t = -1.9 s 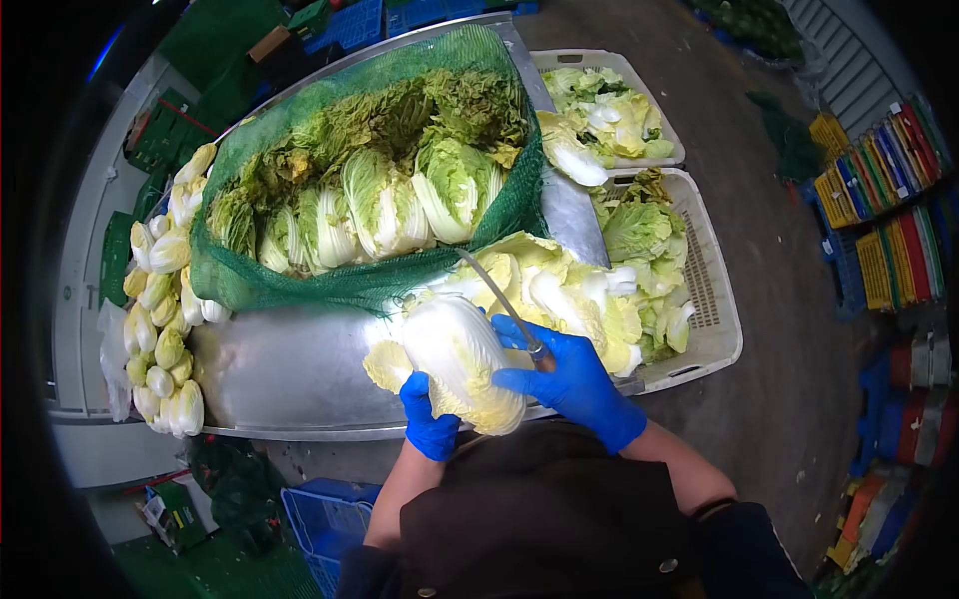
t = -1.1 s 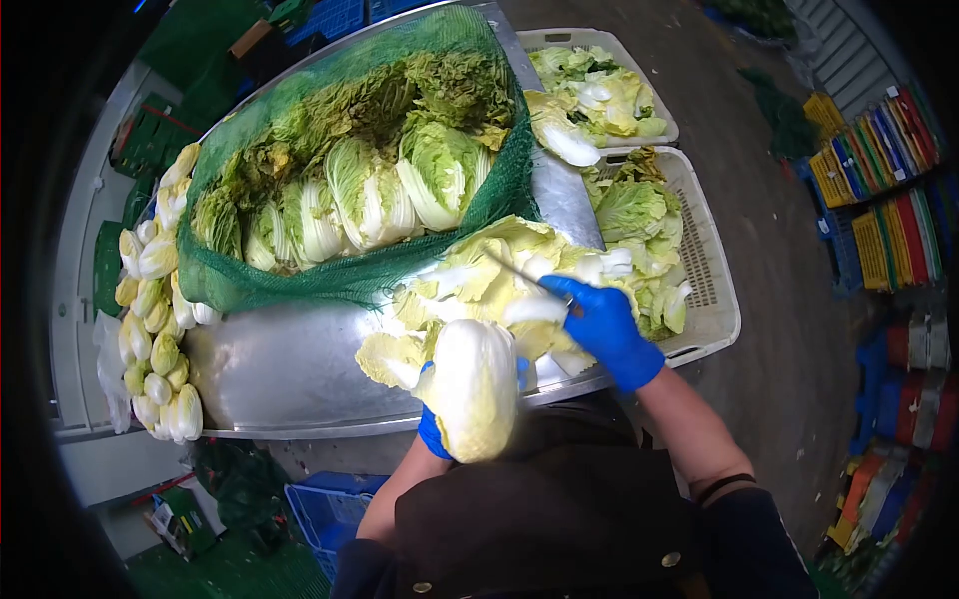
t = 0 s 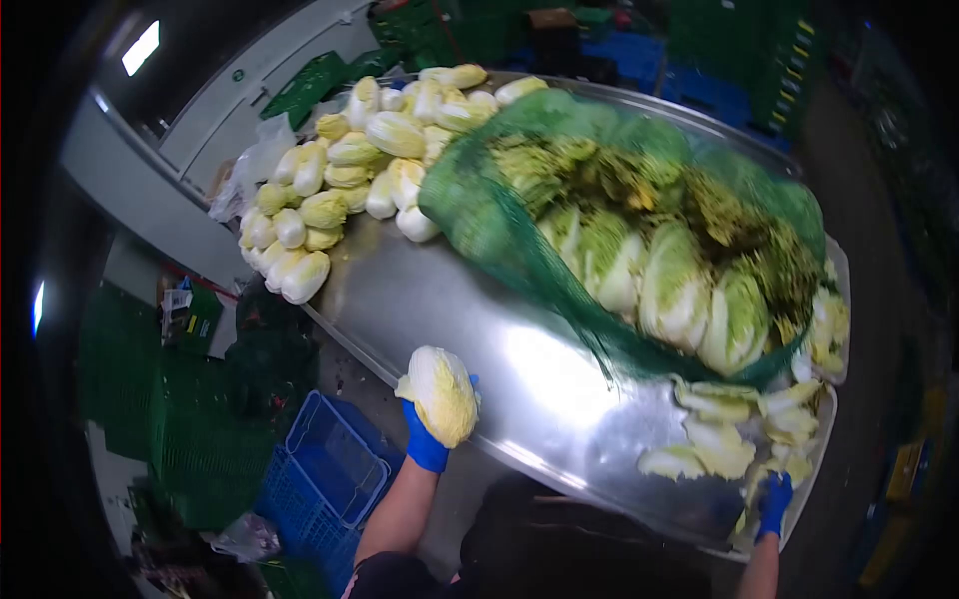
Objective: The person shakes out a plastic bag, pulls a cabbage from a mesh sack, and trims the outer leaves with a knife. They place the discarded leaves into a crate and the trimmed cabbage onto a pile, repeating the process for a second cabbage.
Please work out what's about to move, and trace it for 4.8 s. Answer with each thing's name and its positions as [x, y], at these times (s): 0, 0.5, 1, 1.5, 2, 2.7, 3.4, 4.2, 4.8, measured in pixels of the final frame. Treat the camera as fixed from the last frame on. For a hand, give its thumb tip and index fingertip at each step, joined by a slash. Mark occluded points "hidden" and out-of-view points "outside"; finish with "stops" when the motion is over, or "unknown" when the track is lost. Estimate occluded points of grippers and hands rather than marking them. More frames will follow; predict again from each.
curved knife: hidden hidden [743, 309] [685, 286] [704, 286] [722, 388] [746, 474] [745, 458] [710, 466]
small pale napa cabbage: [441, 394] [372, 260] [364, 229] stops
long napa cabbage: [676, 288] [676, 288] [676, 288] [676, 288] [670, 294] [625, 386] [677, 448] [677, 445] [679, 439]
left hand: [402, 379]/[448, 362] [379, 260]/[375, 246] [640, 324]/[642, 293] [649, 326]/[635, 301] [694, 250]/[685, 235] [577, 446]/[579, 413] [648, 457]/[673, 411] [679, 467]/[687, 401] [676, 461]/[686, 397]
right hand: [773, 473]/[774, 471] [750, 462]/[750, 461] [728, 340]/[744, 323] [680, 308]/[709, 297] [685, 319]/[713, 292] [696, 409]/[701, 393] [705, 490]/[726, 475] [732, 483]/[739, 476] [703, 475]/[710, 471]

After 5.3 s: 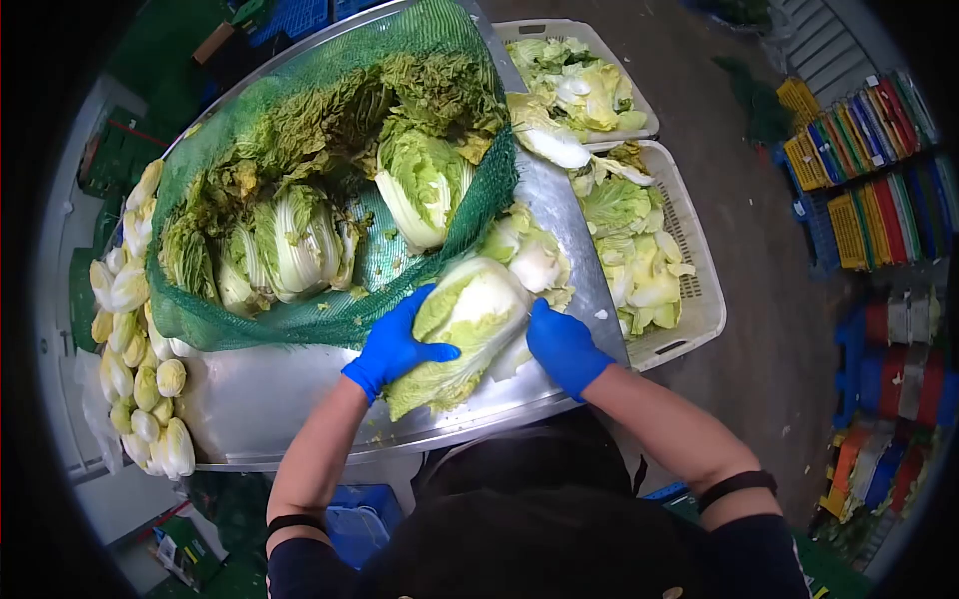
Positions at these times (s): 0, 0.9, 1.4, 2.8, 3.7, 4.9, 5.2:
curved knife: [527, 319] [526, 305] hidden [498, 266] [482, 242] [479, 252] [477, 266]
long napa cabbage: [462, 329] [472, 339] [515, 320] [475, 342] [485, 322] [446, 338] [454, 378]
pile of green and white cabbage leaves: hidden hidden [600, 278] [549, 277] stops
left hand: [456, 353]/[430, 290] [469, 375]/[443, 290] [514, 342]/[439, 285] [499, 368]/[471, 294] [461, 371]/[416, 317] [443, 369]/[415, 297] [400, 369]/[445, 330]
right hand: [536, 325]/[539, 319] [534, 335]/[534, 320] [581, 322]/[587, 304] [495, 314]/[493, 280] [490, 284]/[486, 265] [476, 355]/[476, 287] [472, 369]/[488, 327]

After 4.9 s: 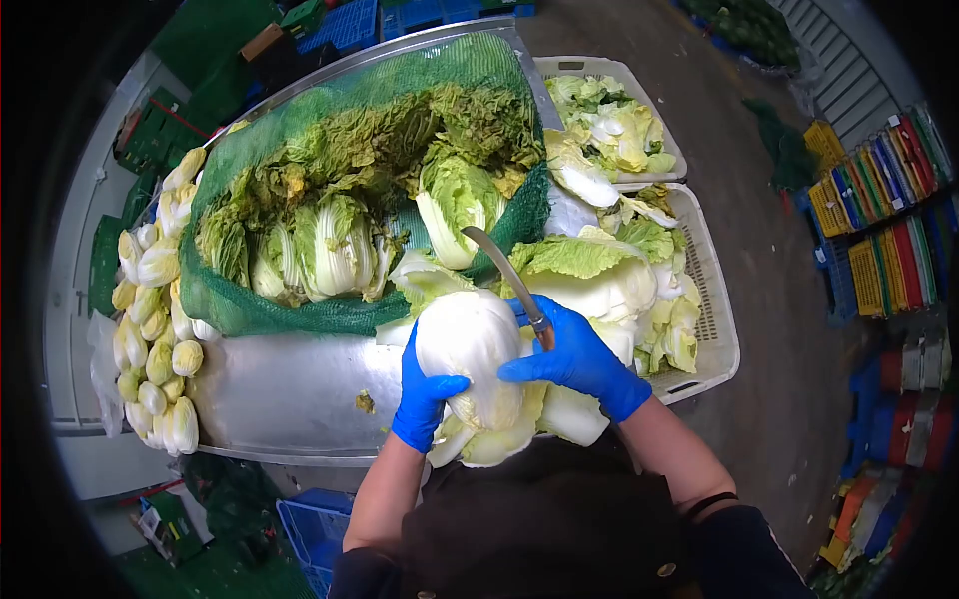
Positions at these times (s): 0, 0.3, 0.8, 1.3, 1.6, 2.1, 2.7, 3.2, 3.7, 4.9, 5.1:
curved knife: [511, 277] [508, 289] [483, 315] [548, 309] [495, 313] [495, 349] [516, 331] [514, 296] [582, 294] [506, 322] [570, 286]
long napa cabbage: [472, 353] [474, 401] [475, 391] [476, 418] [467, 397] [493, 397] [499, 400] [477, 389] [464, 410] [486, 388] [462, 413]
left hand: [467, 380]/[447, 313] [427, 376]/[471, 347] [431, 364]/[456, 338] [439, 375]/[476, 364] [405, 358]/[462, 331] [483, 386]/[474, 340] [485, 378]/[488, 341] [438, 387]/[459, 335] [443, 386]/[459, 349] [459, 389]/[458, 330] [398, 388]/[492, 356]
right hand: [499, 370]/[505, 309] [495, 382]/[512, 347] [484, 395]/[506, 321] [561, 325]/[556, 307] [494, 380]/[495, 346] [527, 374]/[533, 355] [546, 350]/[551, 344] [509, 369]/[508, 333] [584, 304]/[589, 300] [510, 365]/[515, 321] [572, 309]/[580, 275]

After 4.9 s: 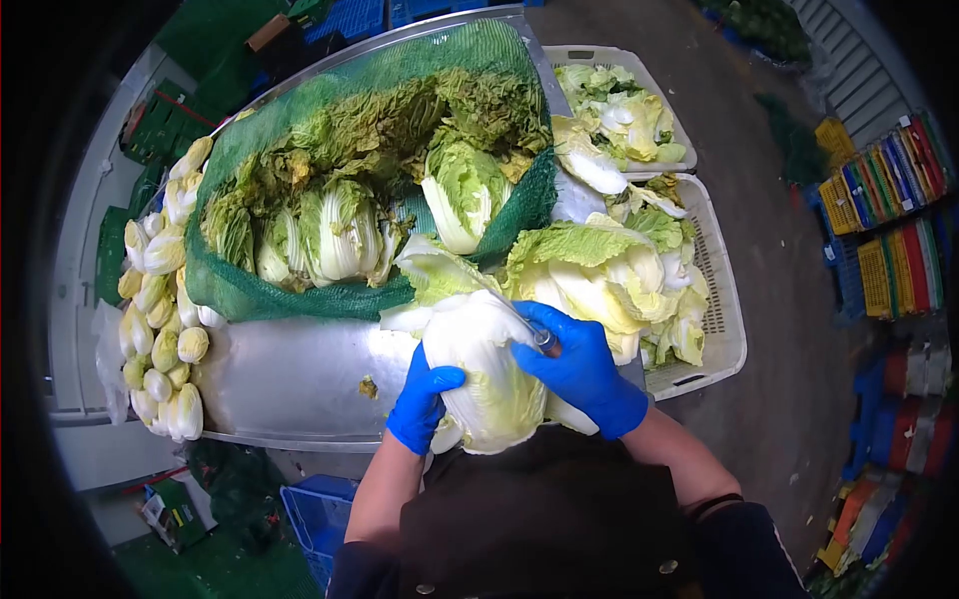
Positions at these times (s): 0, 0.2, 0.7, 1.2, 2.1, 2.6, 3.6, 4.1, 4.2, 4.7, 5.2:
curved knife: [509, 307] [575, 272] [511, 273] [456, 333] [420, 345] [449, 286] hidden hidden hidden hidden hidden
long napa cabbage: [482, 371] [465, 393] [481, 361] [460, 371] [338, 419] [189, 341] [164, 307] stops
pile of green and white cabbage leaves: [584, 280] [584, 280] [584, 280] [584, 280] [584, 280] [584, 280] [546, 310] [631, 285] [625, 286] [630, 292] [665, 277]
left hand: [460, 374]/[461, 315] [398, 372]/[494, 341] [446, 368]/[460, 313] [456, 398]/[430, 319] [314, 436]/[347, 371] [165, 369]/[171, 349] [507, 401]/[503, 350] [614, 344]/[614, 297] [586, 339]/[585, 302] [396, 232]/[391, 221] [439, 175]/[450, 179]
right hand: [513, 351]/[519, 306] [577, 295]/[586, 262] [501, 357]/[501, 299] [467, 402]/[479, 316] [440, 411]/[431, 365] [444, 338]/[454, 301] [531, 361]/[532, 355] [678, 273]/[682, 275] [692, 264]/[696, 271] [579, 340]/[574, 331] [485, 219]/[505, 187]

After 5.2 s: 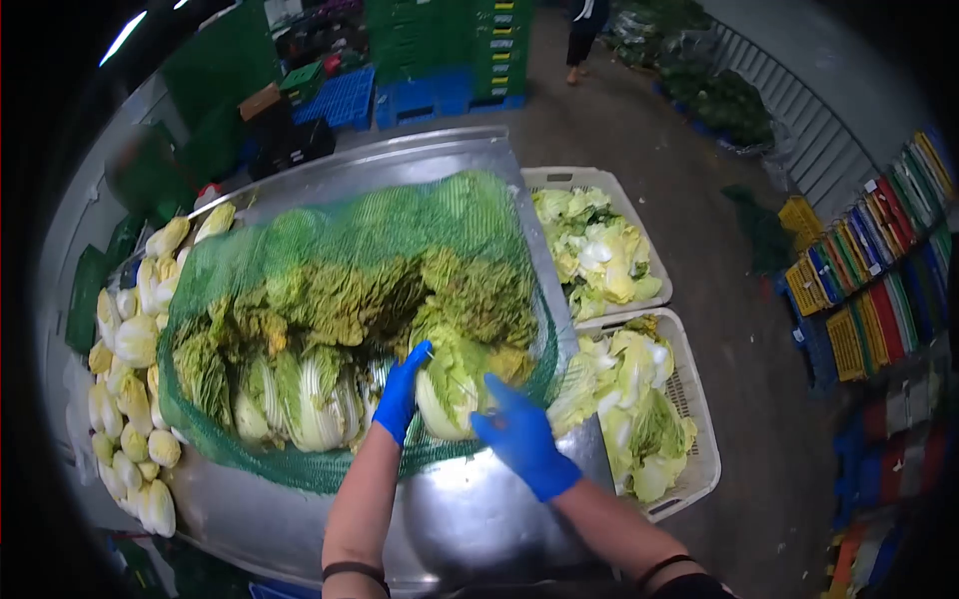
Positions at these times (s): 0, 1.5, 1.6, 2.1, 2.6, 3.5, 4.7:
curved knife: hidden [578, 461] [573, 467] [548, 492] [527, 512] [550, 476] [512, 504]
large napa cabbage: [456, 385] [476, 538] [467, 526] [468, 525] [467, 522] [494, 509] [472, 534]
left hand: [422, 350]/[432, 348] [455, 564]/[429, 511] [458, 551]/[433, 496] [458, 547]/[425, 490] [456, 545]/[425, 485] [470, 551]/[439, 489] [420, 522]/[408, 485]
right hand: [474, 420]/[493, 382] [545, 493]/[560, 459] [574, 458]/[580, 447] [559, 558]/[569, 542] [526, 546]/[536, 547] [558, 517]/[567, 478] [501, 561]/[518, 520]

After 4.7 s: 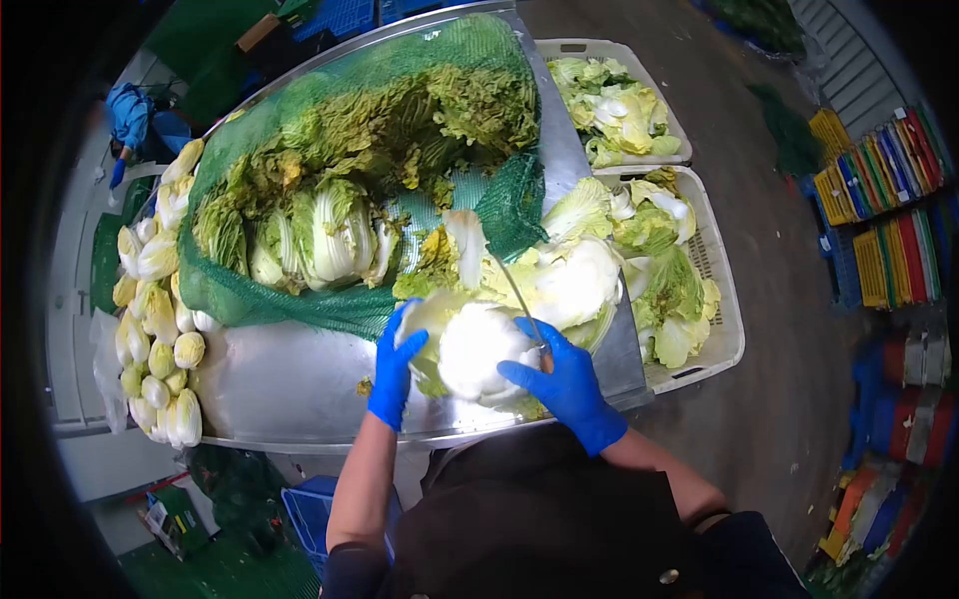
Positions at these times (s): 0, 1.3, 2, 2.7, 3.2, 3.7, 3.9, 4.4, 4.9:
curved knife: [518, 299] [587, 299] [493, 282] [508, 277] [515, 266] [504, 247] [521, 300] [479, 344] [626, 294]
large napa cabbage: [479, 350] [450, 350] [487, 342] [488, 326] [472, 314] [419, 328] [419, 330] [375, 399] [380, 433]
pile of yellow and white cabbage leaves: [566, 288] [566, 288] [566, 288] [566, 288] [566, 288] [566, 288] [566, 288] [526, 309] [594, 268]
left hand: [424, 335]/[415, 303] [460, 382]/[392, 327] [470, 392]/[445, 317] [504, 361]/[458, 279] [470, 331]/[431, 265] [297, 354]/[344, 239] [349, 394]/[374, 315] [330, 413]/[359, 371] [342, 447]/[363, 408]
right hand: [506, 370]/[525, 325] [576, 345]/[585, 338] [493, 339]/[504, 291] [503, 345]/[514, 277] [501, 306]/[509, 263] [524, 333]/[489, 304] [490, 388]/[489, 305] [492, 371]/[497, 357] [623, 305]/[627, 277]

